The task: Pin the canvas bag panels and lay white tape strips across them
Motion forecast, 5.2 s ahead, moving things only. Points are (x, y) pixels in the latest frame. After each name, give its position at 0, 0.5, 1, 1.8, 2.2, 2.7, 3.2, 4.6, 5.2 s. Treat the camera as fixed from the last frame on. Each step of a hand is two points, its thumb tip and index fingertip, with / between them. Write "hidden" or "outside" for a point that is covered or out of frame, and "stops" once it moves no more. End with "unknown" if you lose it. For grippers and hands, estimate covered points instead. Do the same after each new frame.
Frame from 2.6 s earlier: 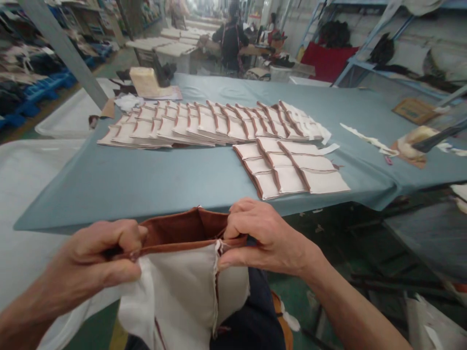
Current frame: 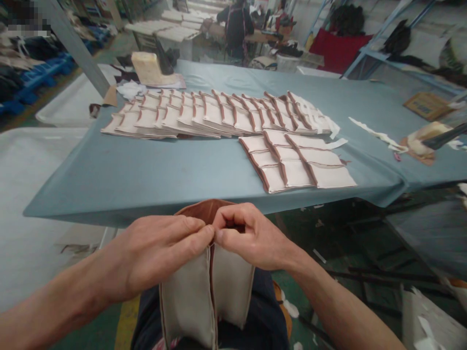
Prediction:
cream canvas bag with brown lining: (208, 277) (207, 279) (206, 276) (204, 276) (193, 274) (199, 279) (224, 291) (216, 291) (213, 288)
right hand: (218, 241)/(222, 244) (217, 243)/(222, 251) (223, 239)/(221, 252) (217, 243)/(229, 252) (215, 252)/(232, 236) (215, 271)/(236, 259) (213, 261)/(235, 256) (220, 248)/(222, 255) (213, 250)/(229, 254)

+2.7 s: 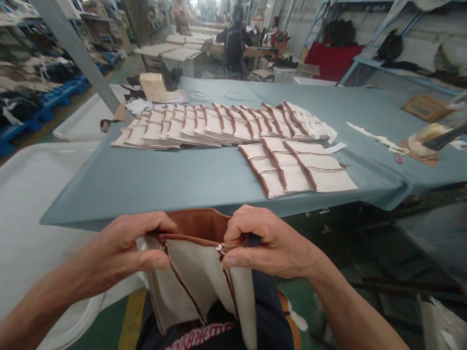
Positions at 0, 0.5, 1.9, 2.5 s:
cream canvas bag with brown lining: (201, 277) (224, 287) (216, 288) (214, 286)
left hand: (171, 246)/(165, 247) (210, 245)/(209, 255) (198, 247)/(189, 258) (214, 251)/(198, 263)
right hand: (214, 267)/(235, 259) (213, 259)/(234, 256) (220, 248)/(223, 255) (214, 251)/(229, 255)

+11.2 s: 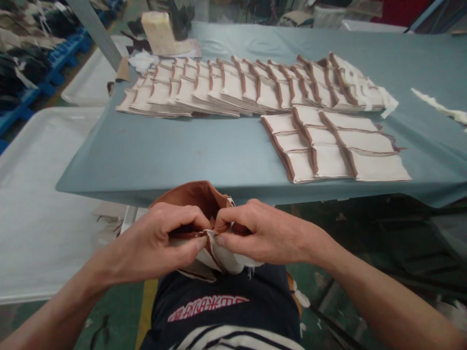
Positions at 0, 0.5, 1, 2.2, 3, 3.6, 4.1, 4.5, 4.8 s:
cream canvas bag with brown lining: (204, 233) (202, 236) (205, 239) (220, 231) (241, 265) (251, 268) (259, 282) (259, 276) (260, 274)
white tape strip: (244, 261) (234, 263) (240, 262) hidden (284, 290) (281, 275) (287, 285) (288, 278) (294, 275)
left hand: (200, 235)/(208, 245) (201, 229)/(204, 244) (200, 234)/(211, 240) (238, 262)/(234, 281) unknown
right hand: (222, 239)/(225, 249) (219, 238)/(222, 249) (214, 242)/(222, 243) (256, 267)/(251, 273) (240, 273)/(254, 276) (246, 251)/(258, 248) (243, 273)/(260, 251) (250, 256)/(260, 254) (247, 257)/(262, 254)

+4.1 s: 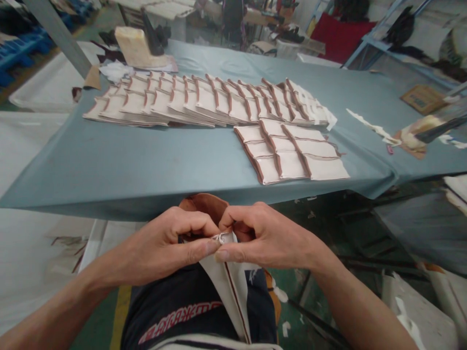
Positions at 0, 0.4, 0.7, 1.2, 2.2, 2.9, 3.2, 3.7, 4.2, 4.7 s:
cream canvas bag with brown lining: (225, 267) (226, 264) (226, 260) (216, 267) (196, 250) (204, 257) (208, 258) (211, 255) (209, 255) (212, 262)
white tape strip: (247, 265) (249, 261) (252, 257) (237, 257) (215, 251) (210, 249) (213, 250) (216, 250) (217, 253) (212, 259)
left hand: (217, 244)/(215, 259) (212, 241)/(208, 260) (212, 238)/(212, 255) (212, 244)/(197, 261) (203, 227)/(201, 255) (194, 219)/(208, 256) (207, 245)/(209, 255) (206, 241)/(208, 252) (207, 241)/(211, 252) (196, 241)/(198, 258)
right hand: (209, 260)/(228, 242) (217, 246)/(227, 245) (214, 247)/(229, 245) (206, 247)/(218, 238) (209, 230)/(213, 228) (203, 234)/(207, 224) (206, 236)/(208, 222) (207, 236)/(206, 220) (210, 233)/(203, 225) (201, 230)/(190, 226)

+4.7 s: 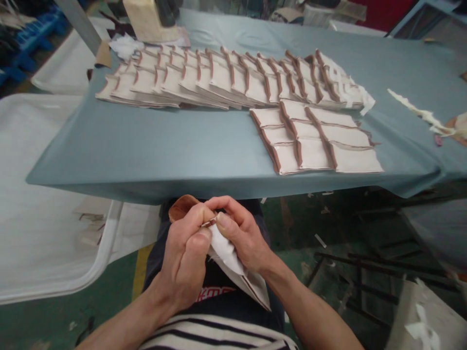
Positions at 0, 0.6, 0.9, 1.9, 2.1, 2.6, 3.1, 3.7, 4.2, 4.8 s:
cream canvas bag with brown lining: (223, 253) (215, 268) (211, 266) (211, 264) (215, 258) (217, 255) (214, 262) (211, 266) (210, 265) (214, 261)
white tape strip: (223, 249) (230, 274) (229, 284) (225, 264) (224, 259) (226, 262) (222, 267) (216, 272) (212, 268) (213, 264)
left hand: (206, 229)/(207, 246) (198, 231)/(200, 254) (186, 239)/(200, 261) (203, 228)/(216, 233) (196, 230)/(214, 226) (214, 225)/(211, 245) (202, 238)/(211, 249) (217, 239)/(194, 266) (205, 236)/(187, 261) (200, 234)/(197, 252)
right hand: (211, 218)/(200, 213) (213, 240)/(200, 206) (207, 242)/(216, 238) (220, 234)/(227, 232) (236, 235)/(234, 236) (233, 241)/(236, 242) (223, 237)/(231, 249) (221, 240)/(225, 248) (228, 243)/(228, 245) (220, 225)/(218, 230)

